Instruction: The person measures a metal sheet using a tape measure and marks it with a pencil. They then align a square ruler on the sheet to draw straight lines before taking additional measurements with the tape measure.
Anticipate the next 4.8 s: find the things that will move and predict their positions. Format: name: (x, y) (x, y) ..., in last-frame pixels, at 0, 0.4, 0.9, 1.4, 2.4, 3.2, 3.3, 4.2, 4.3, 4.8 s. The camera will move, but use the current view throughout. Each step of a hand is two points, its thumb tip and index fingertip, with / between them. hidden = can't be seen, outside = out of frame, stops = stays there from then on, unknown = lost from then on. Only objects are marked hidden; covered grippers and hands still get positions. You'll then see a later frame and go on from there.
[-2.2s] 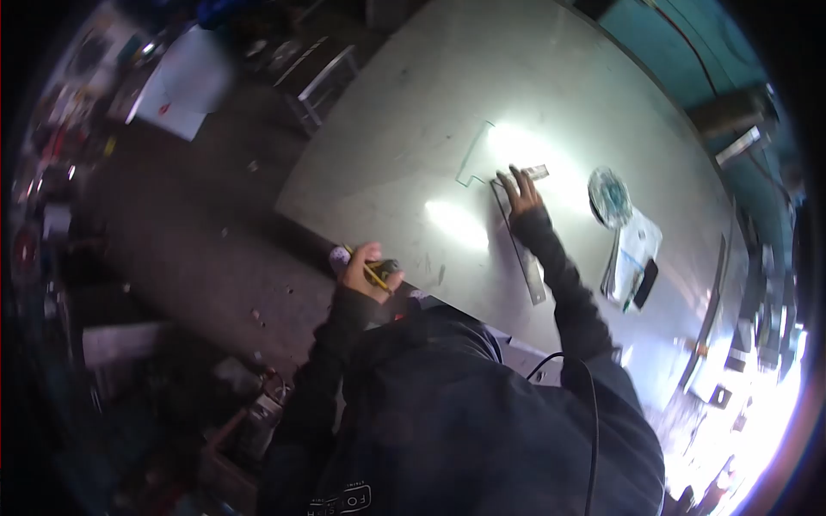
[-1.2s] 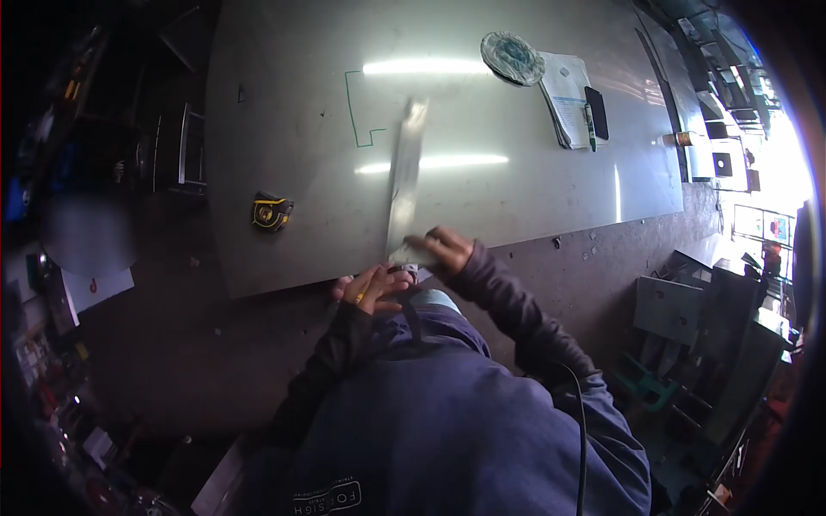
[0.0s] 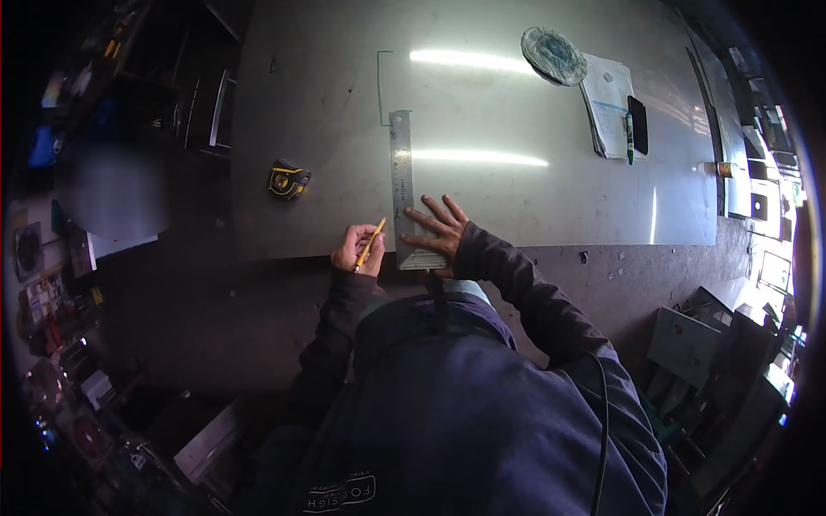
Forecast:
steel try square: hidden (401, 199) (401, 197) (400, 200) (392, 199) (382, 197) (360, 202) (320, 237) (311, 236) (287, 214)
yellow pencil: (370, 243) (366, 160) (384, 313) (361, 202) (351, 194) (320, 331) (301, 330) (261, 124) (233, 141) (197, 245)
left hand: (380, 236)/(373, 227) (380, 156)/(373, 156) (391, 304)/(388, 300) (369, 195)/(366, 192) (355, 191)/(353, 183) (322, 322)/(328, 312) (300, 323)/(306, 312) (277, 133)/(270, 110) (245, 143)/(244, 124) (189, 238)/(198, 222)

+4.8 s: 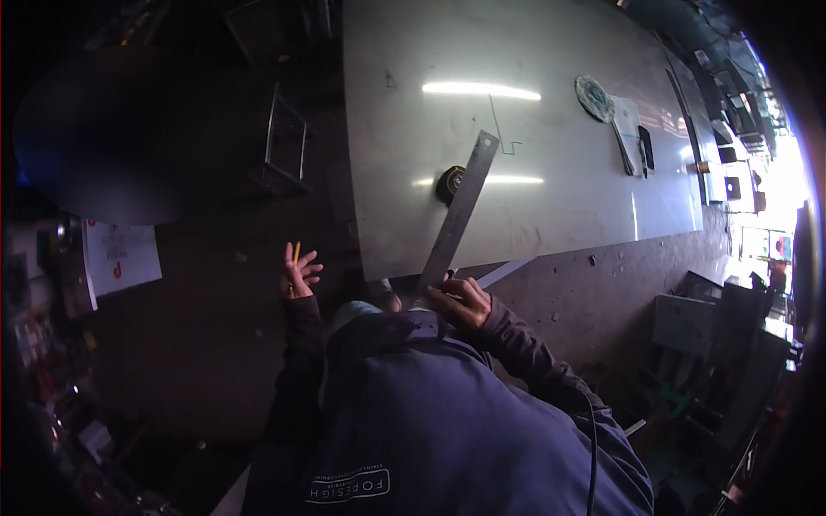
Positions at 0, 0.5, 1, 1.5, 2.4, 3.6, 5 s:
steel try square: (453, 226) (386, 229) (380, 229) (380, 228) (376, 228) (367, 217) (594, 180)
black and yellow tape measure: (450, 186) (450, 186) (450, 186) (450, 186) (450, 186) (450, 186) (522, 228)
yellow pencil: (294, 267) (330, 278) (348, 270) (361, 268) (338, 287) hidden hidden
left hand: (288, 258)/(290, 242) (342, 267)/(338, 262) (360, 261)/(353, 260) (368, 255)/(361, 256) (350, 277)/(341, 280) (368, 302)/(361, 302) (507, 217)/(496, 198)
right hand: (445, 305)/(431, 287) (405, 291)/(386, 270) (418, 294)/(384, 271) (417, 294)/(383, 271) (412, 296)/(378, 272) (407, 291)/(377, 274) (535, 249)/(556, 202)

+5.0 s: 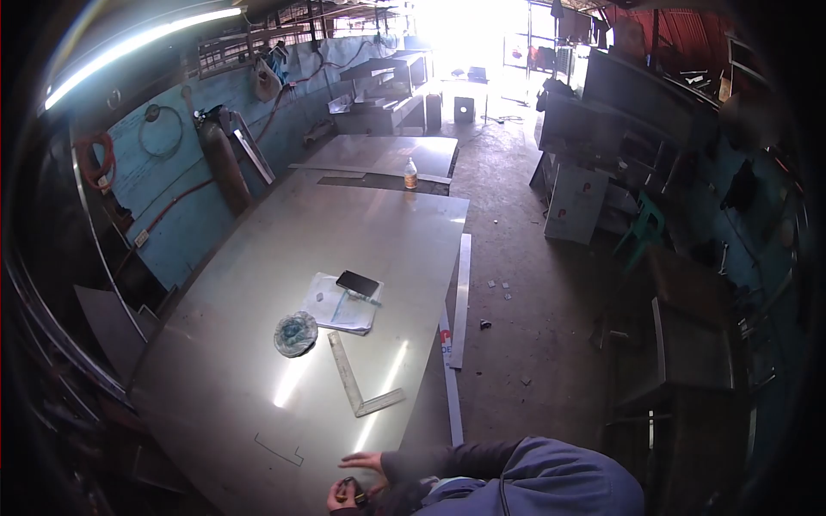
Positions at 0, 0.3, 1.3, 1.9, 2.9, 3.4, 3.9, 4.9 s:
black and yellow tape measure: (351, 491) (377, 478) outside outside outside outside (230, 515) (237, 513)
yellow pencil: hidden (373, 477) outside outside outside (265, 515) (220, 483) outside
left hand: (350, 484)/(337, 480) (359, 472)/(366, 472) outside outside outside outside (223, 499)/(230, 491) outside
right hand: (371, 490)/(338, 461) (375, 487)/(361, 466) outside outside outside outside outside outside

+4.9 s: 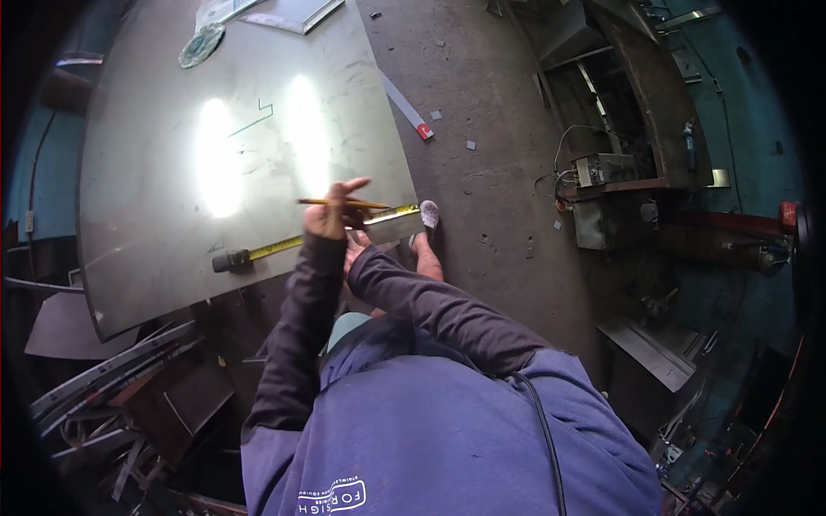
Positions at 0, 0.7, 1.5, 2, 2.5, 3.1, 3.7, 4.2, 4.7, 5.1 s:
yellow pencil: (343, 203) (380, 216) (378, 215) (378, 215) (373, 218) (378, 215) (379, 216) (378, 217) (384, 215) (386, 214)
left hand: (333, 185)/(359, 182) (400, 207)/(388, 205) (398, 206)/(385, 207) (398, 207)/(385, 205) (396, 208)/(384, 206) (398, 205)/(388, 205) (397, 209)/(386, 206) (398, 212)/(389, 206) stops
right hand: (334, 268)/(321, 242) (339, 257)/(321, 236) (338, 253)/(319, 236) (338, 252)/(318, 239) (350, 231)/(327, 217) (367, 249)/(364, 227) (409, 250)/(414, 244) (408, 243)/(411, 235) (344, 250)/(338, 232) (358, 235)/(343, 219)

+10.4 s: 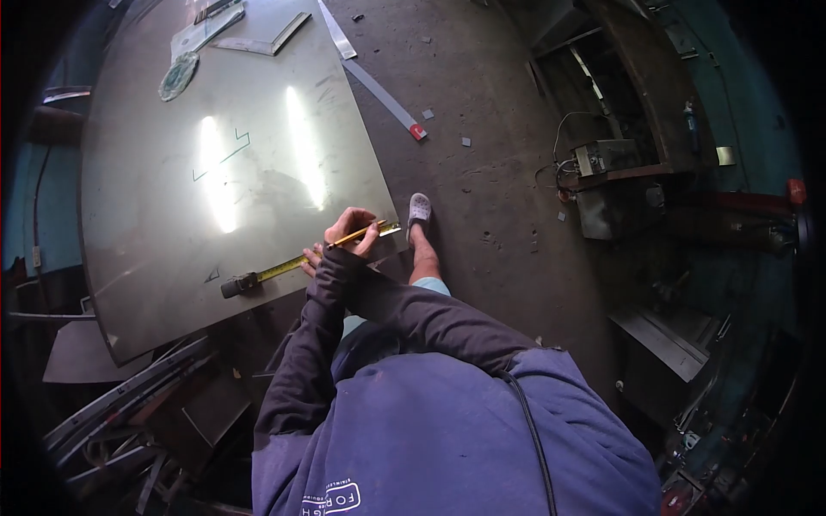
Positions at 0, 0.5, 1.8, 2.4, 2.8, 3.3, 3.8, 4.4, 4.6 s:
black and yellow tape measure: (239, 285) (239, 285) (239, 285) (266, 284) (325, 306) (381, 293) (402, 257) (386, 239) (387, 240)
yellow pencil: (355, 233) (359, 235) (286, 252) (274, 290) (329, 313) (384, 309) (319, 303) (324, 263) (325, 263)
left hand: (376, 223)/(369, 222) (378, 226)/(370, 225) (297, 218)/(293, 209) (268, 289)/(271, 271) (339, 307)/(327, 290) (384, 303)/(370, 277) (321, 275)/(316, 266) (322, 235)/(310, 219) (321, 235)/(311, 218)
right hand: (340, 244)/(314, 243) (339, 246)/(319, 241) (323, 266)/(312, 241) (341, 290)/(320, 256) (363, 293)/(377, 247) (377, 270)/(368, 272) (390, 241)/(392, 248) (369, 230)/(374, 225) (370, 230)/(375, 225)

